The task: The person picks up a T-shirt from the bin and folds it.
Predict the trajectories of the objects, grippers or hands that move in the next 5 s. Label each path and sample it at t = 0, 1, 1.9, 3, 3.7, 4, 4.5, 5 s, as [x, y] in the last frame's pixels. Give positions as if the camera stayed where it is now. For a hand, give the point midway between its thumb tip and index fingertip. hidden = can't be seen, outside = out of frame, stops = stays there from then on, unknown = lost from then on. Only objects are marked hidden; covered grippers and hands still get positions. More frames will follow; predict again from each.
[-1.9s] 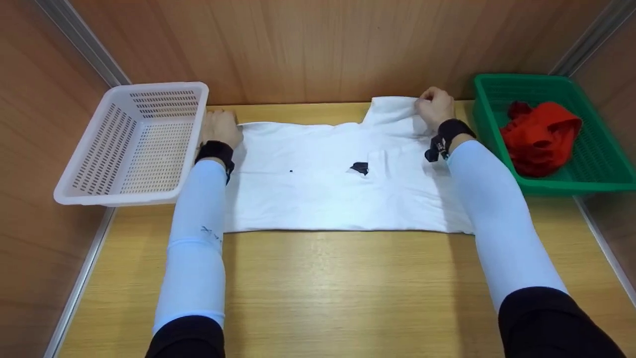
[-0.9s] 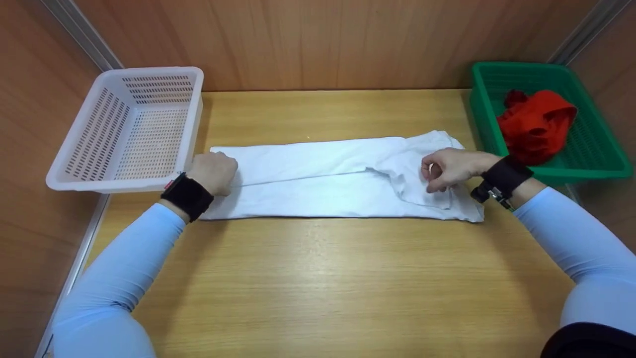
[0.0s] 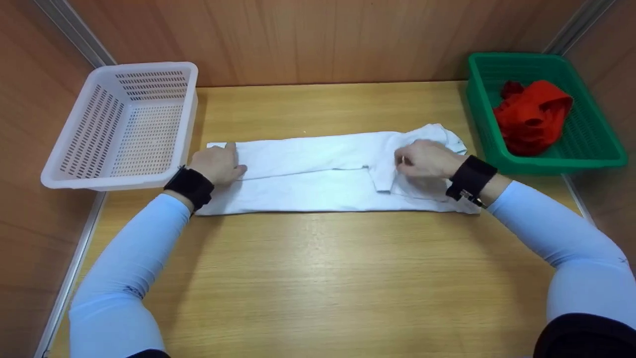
left hand: [233, 158] [216, 146] [225, 183] [222, 184] [226, 172] [236, 162] [268, 157] [286, 175]
right hand: [399, 166] [440, 119] [380, 179] [445, 192] [452, 174] [400, 171] [389, 147] [368, 144]

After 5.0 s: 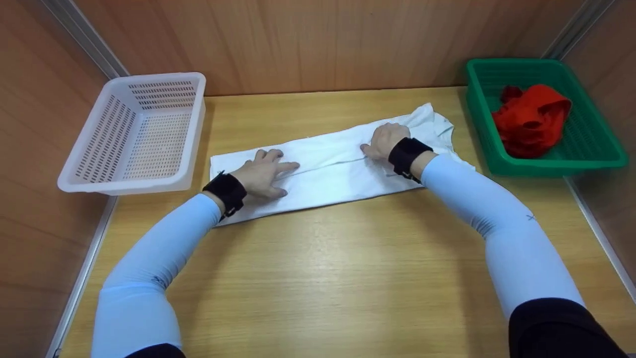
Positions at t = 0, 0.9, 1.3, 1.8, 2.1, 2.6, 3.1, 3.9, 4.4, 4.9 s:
white T-shirt: [338, 167] [335, 170] [336, 170] [343, 175] [346, 179] [346, 183] [346, 185] [346, 182] [348, 187] [347, 170]
left hand: [289, 179] [323, 200] [301, 195] [335, 210] [352, 227] [362, 245] [348, 258] [340, 287] [335, 285] [331, 196]
right hand: [370, 149] [331, 136] [343, 141] [332, 137] [321, 140] [325, 138] [358, 186] [368, 288] [372, 282] [358, 197]

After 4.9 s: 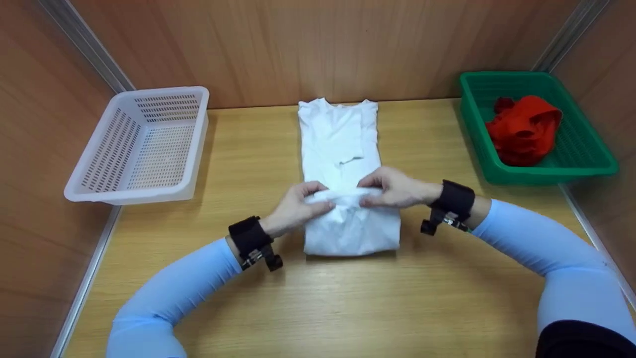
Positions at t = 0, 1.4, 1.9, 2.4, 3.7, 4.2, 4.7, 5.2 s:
white T-shirt: [345, 179] [341, 167] [343, 179] [345, 183] [345, 179] [341, 179] [341, 178] [343, 199]
left hand: [329, 204] [339, 209] [337, 236] [301, 128] [317, 146] [322, 198] [317, 232] [313, 268]
right hand: [355, 205] [337, 197] [353, 213] [358, 143] [350, 139] [362, 196] [374, 244] [387, 265]

